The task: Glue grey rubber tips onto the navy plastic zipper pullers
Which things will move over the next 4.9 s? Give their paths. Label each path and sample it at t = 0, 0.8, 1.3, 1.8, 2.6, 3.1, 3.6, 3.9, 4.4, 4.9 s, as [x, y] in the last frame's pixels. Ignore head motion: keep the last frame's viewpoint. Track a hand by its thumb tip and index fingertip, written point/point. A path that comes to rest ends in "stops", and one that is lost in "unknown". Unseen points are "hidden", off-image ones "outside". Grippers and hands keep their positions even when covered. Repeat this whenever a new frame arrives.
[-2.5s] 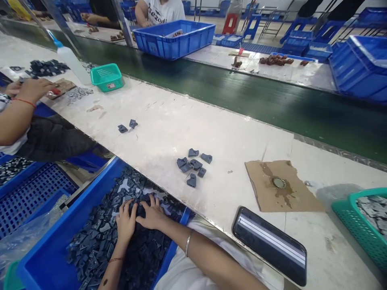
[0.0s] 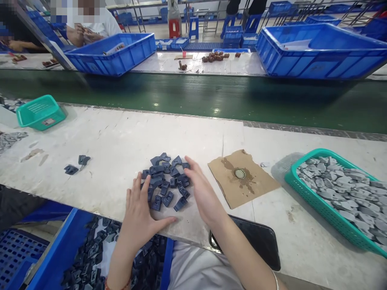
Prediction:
navy zipper puller: hidden [192, 184] [200, 186] [208, 187] [217, 179] [227, 179] [223, 179] [225, 176] [229, 179] [232, 181]
grey rubber tip: hidden hidden [346, 148] [275, 158] [265, 164] [264, 164] [257, 165] [254, 164] [237, 173] [244, 175]
left hand: [173, 211]/[150, 174] [194, 194]/[198, 180] unknown
right hand: [184, 169]/[182, 157] [317, 171]/[312, 174] [337, 158]/[322, 154] [273, 152]/[272, 164] [264, 167]/[266, 173] [262, 158]/[267, 170] [256, 161]/[254, 165] [254, 163]/[255, 169] [239, 174]/[240, 184] [243, 168]/[245, 176]

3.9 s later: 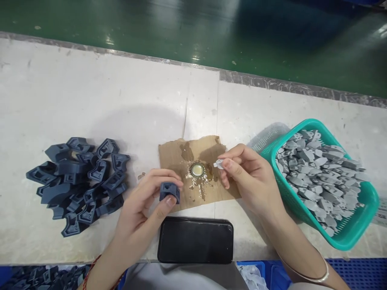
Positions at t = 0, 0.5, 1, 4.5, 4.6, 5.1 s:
navy zipper puller: [169, 192] [179, 192] [184, 193] outside stops
grey rubber tip: [219, 164] [196, 170] [205, 178] outside stops
navy zipper puller: hidden hidden hidden hidden [150, 200] [172, 195]
grey rubber tip: hidden hidden hidden [211, 174] [206, 175] [202, 173]
left hand: [174, 191]/[184, 191] [178, 194]/[188, 191] [183, 195]/[192, 194] unknown
right hand: [219, 158]/[220, 163] [198, 170]/[199, 182] [203, 168]/[204, 180] [212, 179]/[208, 177] [207, 178]/[202, 178] [206, 177]/[200, 176]

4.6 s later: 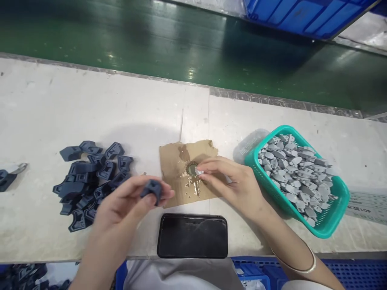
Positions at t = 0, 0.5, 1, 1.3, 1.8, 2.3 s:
navy zipper puller: [152, 190] [171, 187] [180, 189] stops
grey rubber tip: [200, 172] [197, 171] [203, 171] [194, 182] [189, 186] [188, 185]
left hand: [154, 188]/[154, 185] [172, 184]/[181, 182] [178, 185]/[187, 197] [178, 185]/[187, 197] [180, 184]/[191, 191] [182, 184]/[192, 195]
right hand: [200, 174]/[196, 174] [200, 174]/[194, 173] [202, 172]/[202, 169] [193, 182]/[194, 177] [190, 186]/[188, 185] [189, 186]/[190, 187]

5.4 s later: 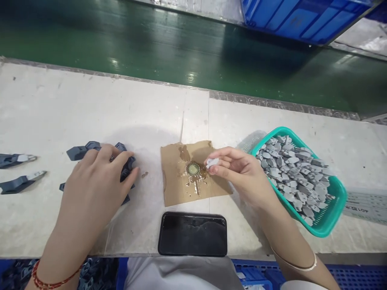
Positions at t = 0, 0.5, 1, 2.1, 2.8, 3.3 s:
navy zipper puller: hidden hidden [145, 170] [176, 186] [179, 188] [179, 189]
grey rubber tip: [212, 163] [208, 162] [201, 165] [201, 171] [190, 184] [187, 186]
left hand: [134, 164]/[132, 160] [127, 161]/[132, 154] [145, 163]/[145, 160] [181, 185]/[176, 186] [184, 186]/[191, 191] [183, 186]/[191, 192]
right hand: [209, 167]/[210, 158] [205, 158]/[207, 160] [199, 165]/[200, 170] [203, 163]/[201, 171] [192, 177]/[189, 185] [188, 181]/[189, 193]

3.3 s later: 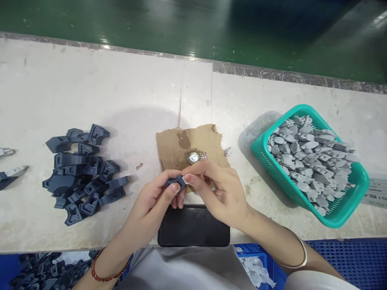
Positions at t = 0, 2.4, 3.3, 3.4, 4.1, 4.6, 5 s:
navy zipper puller: [175, 183] outside stops
grey rubber tip: [186, 179] [4, 155] stops
navy zipper puller: hidden hidden [155, 173] [161, 177] [172, 186] [173, 181] [174, 181]
grey rubber tip: hidden [259, 147] [190, 159] [187, 160] [203, 157] [201, 175] [190, 178]
right hand: [185, 175]/[187, 189] [250, 144]/[237, 136] [194, 155]/[208, 170] [193, 156]/[207, 170] [203, 143]/[217, 160] [199, 160]/[208, 174] [188, 168]/[206, 184]

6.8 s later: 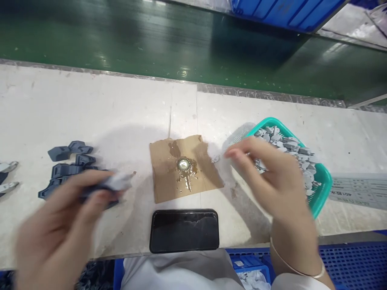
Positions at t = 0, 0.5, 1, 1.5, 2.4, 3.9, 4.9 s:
navy zipper puller: hidden hidden hidden hidden [162, 185] [161, 193] [163, 195]
grey rubber tip: hidden hidden [212, 158] [191, 160] [192, 162] [177, 185] [176, 190]
right hand: [232, 153]/[227, 163] [255, 147]/[254, 147] [214, 160]/[213, 153] [192, 163]/[186, 161] [193, 166]/[189, 162] [176, 190]/[175, 191] [176, 195]/[173, 194]

